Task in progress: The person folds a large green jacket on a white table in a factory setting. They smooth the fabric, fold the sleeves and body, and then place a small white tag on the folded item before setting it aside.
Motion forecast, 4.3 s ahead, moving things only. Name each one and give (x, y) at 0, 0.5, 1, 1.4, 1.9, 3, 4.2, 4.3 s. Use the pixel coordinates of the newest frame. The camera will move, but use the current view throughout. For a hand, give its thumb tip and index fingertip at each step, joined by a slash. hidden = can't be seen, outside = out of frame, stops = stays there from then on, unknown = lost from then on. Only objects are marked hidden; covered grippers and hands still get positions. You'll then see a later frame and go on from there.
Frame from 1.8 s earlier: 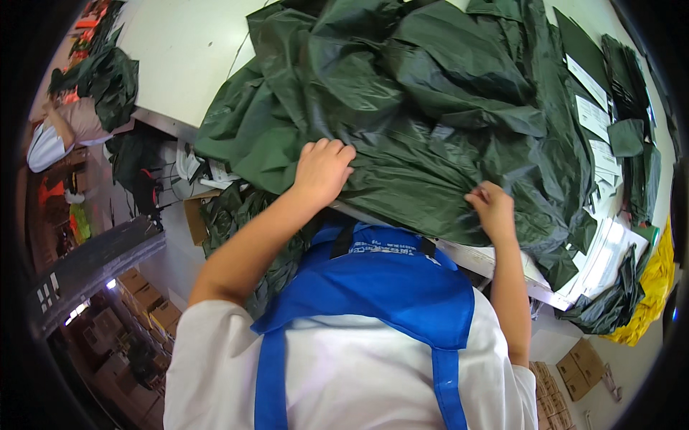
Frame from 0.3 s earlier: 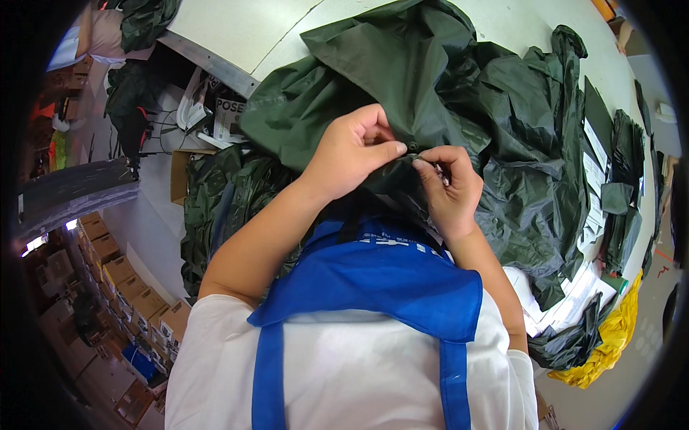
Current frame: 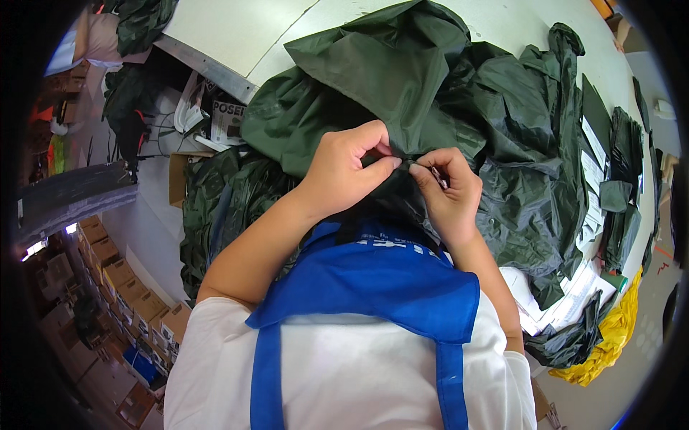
large dark green jacket: (420, 129) (424, 126) (418, 132) (408, 119) (421, 127) (443, 105) (504, 127) (513, 133)
small metal thread snips: (439, 177) (447, 195) (446, 197) hidden hidden hidden hidden hidden
left hand: (392, 162)/(395, 154) (401, 172)/(390, 162) (402, 188)/(399, 171) (394, 127)/(410, 102) (298, 99)/(287, 89) outside unknown
right hand: (412, 170)/(423, 166) (418, 190)/(427, 177) (423, 194)/(428, 186) (494, 165)/(486, 145) (563, 187)/(563, 171) unknown

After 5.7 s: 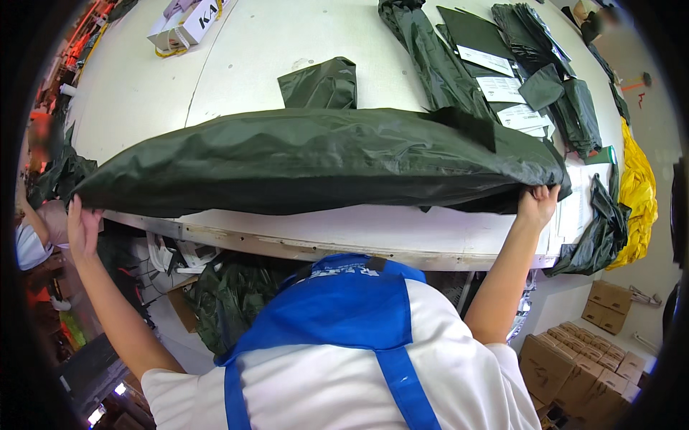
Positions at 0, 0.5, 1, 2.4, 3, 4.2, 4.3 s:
large dark green jacket: (328, 159) (320, 111) (310, 56) (287, 130) (312, 140) (355, 125) (355, 125)
small metal thread snips: hidden hidden hidden hidden hidden (509, 64) (543, 118)

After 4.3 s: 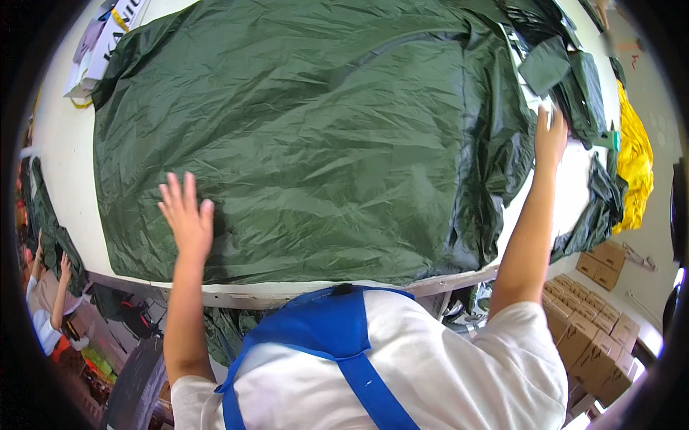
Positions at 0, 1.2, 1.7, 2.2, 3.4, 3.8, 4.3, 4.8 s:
large dark green jacket: (307, 145) (359, 182) (344, 187) (339, 178) (323, 191) (321, 179) (290, 203) (255, 211)
small metal thread snips: (550, 111) (533, 221) (533, 221) (533, 221) (533, 221) (533, 221) hidden hidden
left hand: (212, 204)/(196, 177) (384, 294)/(378, 257) (417, 291)/(438, 273) (413, 291)/(422, 265) (388, 271)/(405, 257) (367, 272)/(368, 256) (235, 287)/(196, 287) (211, 269)/(199, 270)
right hand: (534, 106)/(550, 110) (514, 263)/(520, 238) (495, 234)/(499, 214) (431, 349)/(436, 330) (358, 352)/(344, 340) (501, 228)/(505, 217) (400, 256)/(407, 228) (333, 296)/(326, 268)

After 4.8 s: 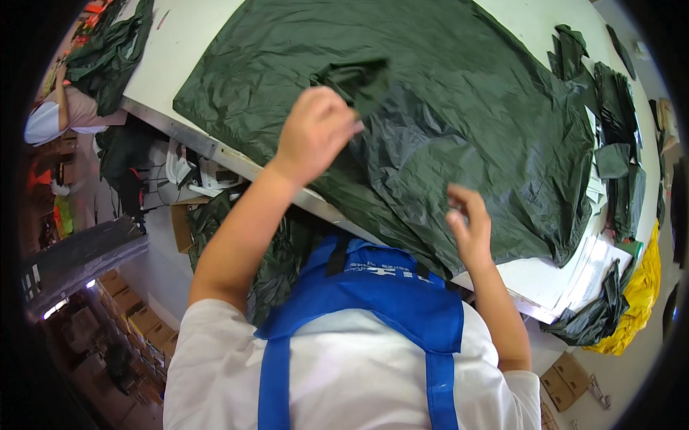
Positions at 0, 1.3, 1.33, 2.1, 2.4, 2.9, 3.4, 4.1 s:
large dark green jacket: (398, 124) (381, 138) (381, 137) (375, 118) (371, 119) (371, 119) (367, 130) (410, 124)
left hand: (354, 128)/(345, 120) (313, 167)/(313, 160) (303, 156)/(303, 150) (313, 89)/(307, 82) (272, 83)/(269, 79) (248, 116)/(228, 101) (215, 142)/(189, 131) (365, 106)/(376, 79)
right hand: (442, 218)/(443, 194) (425, 230)/(436, 176) (418, 236)/(436, 165) (427, 244)/(444, 213) (449, 228)/(469, 203) (466, 230)/(491, 209) (460, 283)/(460, 270) (539, 185)/(546, 183)

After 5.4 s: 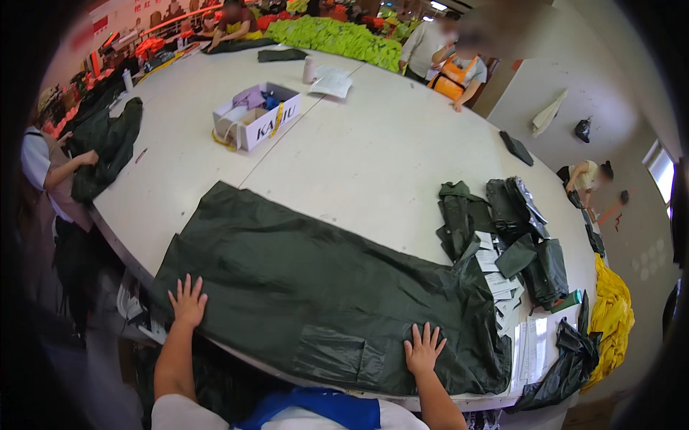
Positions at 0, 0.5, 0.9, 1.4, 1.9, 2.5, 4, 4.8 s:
large dark green jacket: (328, 296) (328, 296) (295, 290) (291, 285) (291, 285) (342, 316) (372, 313) (378, 309)
left hand: (206, 301)/(201, 281) (243, 259)/(239, 241) (219, 189)/(214, 180) (249, 199)/(245, 183) (300, 336)/(309, 317) (442, 320)/(452, 297) (294, 270)/(299, 260) (425, 262)/(426, 249)
right hand: (405, 344)/(415, 327) (410, 347)/(420, 330) (411, 350)/(423, 336) (410, 353)/(423, 339) (404, 351)/(411, 336) (461, 226)/(462, 233) (476, 338)/(476, 326) (466, 324)/(471, 308)

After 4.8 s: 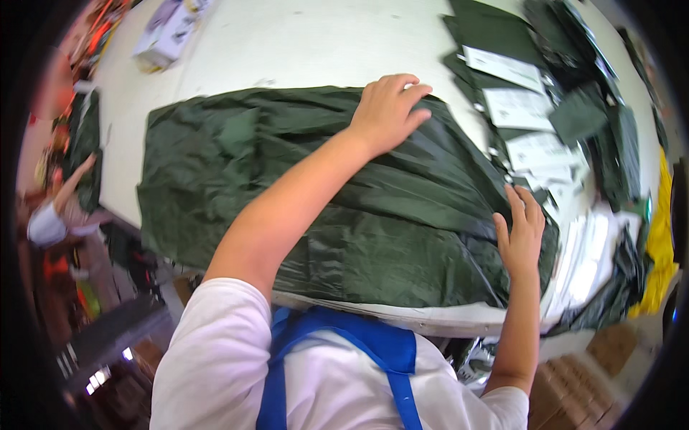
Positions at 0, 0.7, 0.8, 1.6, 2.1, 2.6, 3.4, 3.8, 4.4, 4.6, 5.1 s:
large dark green jacket: (344, 199) (247, 200) (238, 199) (346, 218) (293, 219) (272, 228) (268, 221) (262, 222) (252, 221) (257, 232) (266, 228)
small metal thread snips: hidden hidden hidden (559, 261) (391, 287) (348, 311) hidden hidden hidden hidden hidden
left hand: (419, 112)/(419, 89) (259, 255)/(238, 209) (262, 252)/(244, 200) (326, 280)/(334, 261) (346, 291)/(357, 276) (326, 302)/(337, 286) (316, 302)/(329, 278) (321, 267)/(340, 258) (315, 305)/(322, 292) (326, 339)/(338, 356) (263, 240)/(242, 221)
right hand: (496, 221)/(506, 196) (315, 245)/(332, 175) (317, 252)/(332, 182) (555, 258)/(561, 256) (412, 284)/(411, 251) (373, 305)/(365, 274) (525, 161)/(545, 151) (332, 303)/(330, 293) (351, 324)/(368, 240) (369, 248)/(384, 252) (351, 238)/(369, 250)

